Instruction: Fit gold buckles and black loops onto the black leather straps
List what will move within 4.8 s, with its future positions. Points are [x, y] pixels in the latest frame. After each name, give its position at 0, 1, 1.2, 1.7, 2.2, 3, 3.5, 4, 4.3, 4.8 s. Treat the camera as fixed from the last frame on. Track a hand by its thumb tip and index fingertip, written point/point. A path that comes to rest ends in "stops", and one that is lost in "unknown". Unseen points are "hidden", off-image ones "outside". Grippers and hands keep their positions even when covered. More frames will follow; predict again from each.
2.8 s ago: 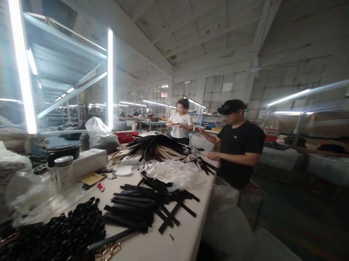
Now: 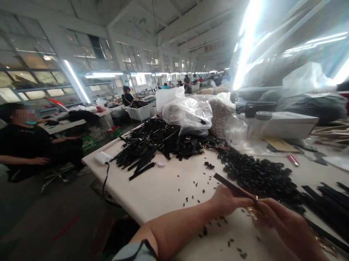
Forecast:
black leather strap: [327, 236] [300, 208] [306, 213] [266, 205] [263, 207] [332, 220] [297, 217] [263, 208] [263, 208] [264, 211]
left hand: [254, 198]/[253, 195] [242, 194]/[234, 178] [240, 194]/[235, 180] [253, 203]/[243, 185] [246, 195]/[237, 183] [271, 233]/[268, 207] [263, 219]/[260, 218] [249, 202]/[245, 205] [246, 199]/[241, 203] [251, 208]/[255, 208]
right hand: [259, 203]/[256, 206] [296, 211]/[298, 210] [300, 218]/[300, 212] [267, 202]/[262, 203] [254, 208]/[253, 204] [323, 212]/[296, 201] [331, 196]/[334, 187] [252, 210]/[251, 203] [251, 209]/[251, 204] [248, 208]/[251, 208]

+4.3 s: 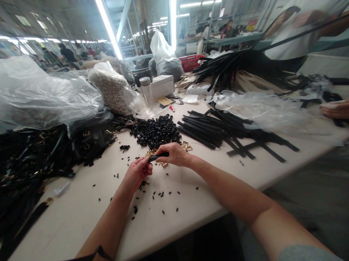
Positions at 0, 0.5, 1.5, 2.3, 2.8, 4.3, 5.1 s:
black leather strap: [158, 156] [159, 158] [159, 155] [180, 145] [178, 147] [173, 154] [180, 147]
left hand: [149, 157]/[150, 161] [155, 161]/[157, 159] [151, 156]/[152, 161] [131, 150]/[133, 147] [140, 161]/[141, 160] [158, 159]/[155, 158] [159, 163]/[160, 157]
right hand: [156, 161]/[156, 157] [156, 161]/[158, 159] [154, 160]/[154, 156] [165, 145]/[166, 145] [162, 148]/[163, 149] [153, 157]/[150, 151] [163, 147]/[165, 148]

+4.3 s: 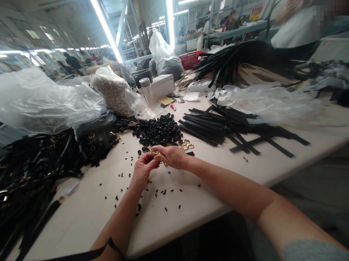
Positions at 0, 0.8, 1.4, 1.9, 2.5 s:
black leather strap: [174, 153] [182, 146] [180, 146] [180, 147] [167, 151]
left hand: [159, 158]/[157, 157] [161, 162]/[162, 156] [158, 164]/[160, 160] [155, 156]/[154, 153] [150, 153]/[148, 151]
right hand: [154, 156]/[152, 150] [165, 146]/[166, 147] [163, 148]/[166, 148] [163, 149]/[164, 149] [159, 155]/[159, 156]

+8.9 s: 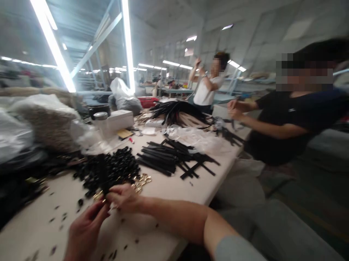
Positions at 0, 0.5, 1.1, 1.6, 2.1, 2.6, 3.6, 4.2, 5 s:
black leather strap: [104, 181] [80, 200] [99, 178] [95, 184] [94, 185] [94, 189] [95, 191] stops
gold buckle: [105, 201] [102, 205] [112, 194] [111, 196] [106, 194] [106, 197] stops
small black loop: hidden hidden [78, 203] [85, 201] [99, 199] [101, 198] [105, 199] stops
left hand: [111, 204]/[109, 204] [99, 207]/[101, 199] [77, 201]/[74, 202] [86, 201]/[84, 205] [96, 200]/[94, 200] [99, 201]/[95, 199] [103, 203]/[102, 198] [102, 203]/[100, 201] [108, 204]/[105, 200]
right hand: [106, 201]/[104, 206] [99, 209]/[101, 221] [112, 187]/[116, 193] [109, 194]/[113, 200] [106, 196]/[107, 202] [106, 203]/[108, 208] [110, 201]/[113, 207] [111, 204]/[111, 208] [111, 203]/[110, 208]

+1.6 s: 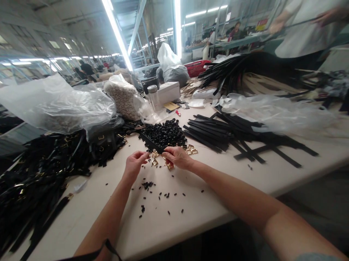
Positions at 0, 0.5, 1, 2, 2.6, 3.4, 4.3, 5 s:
black leather strap: [153, 145] [153, 145] [152, 148] [153, 150] [153, 149] [153, 150] [149, 156] [147, 157]
small black loop: [148, 154] [156, 155] [158, 156] [160, 157] [160, 158] [161, 158] [157, 158] [157, 159]
left hand: [149, 155]/[147, 157] [155, 156]/[153, 156] [157, 157]/[154, 155] [159, 159]/[158, 156] [158, 159]/[157, 157] [163, 161]/[160, 158] [154, 155]/[155, 155] [155, 156]/[157, 157]
right hand: [163, 154]/[166, 159] [161, 155]/[162, 160] [161, 160]/[163, 164] [164, 160]/[166, 164] [164, 161]/[165, 164] stops

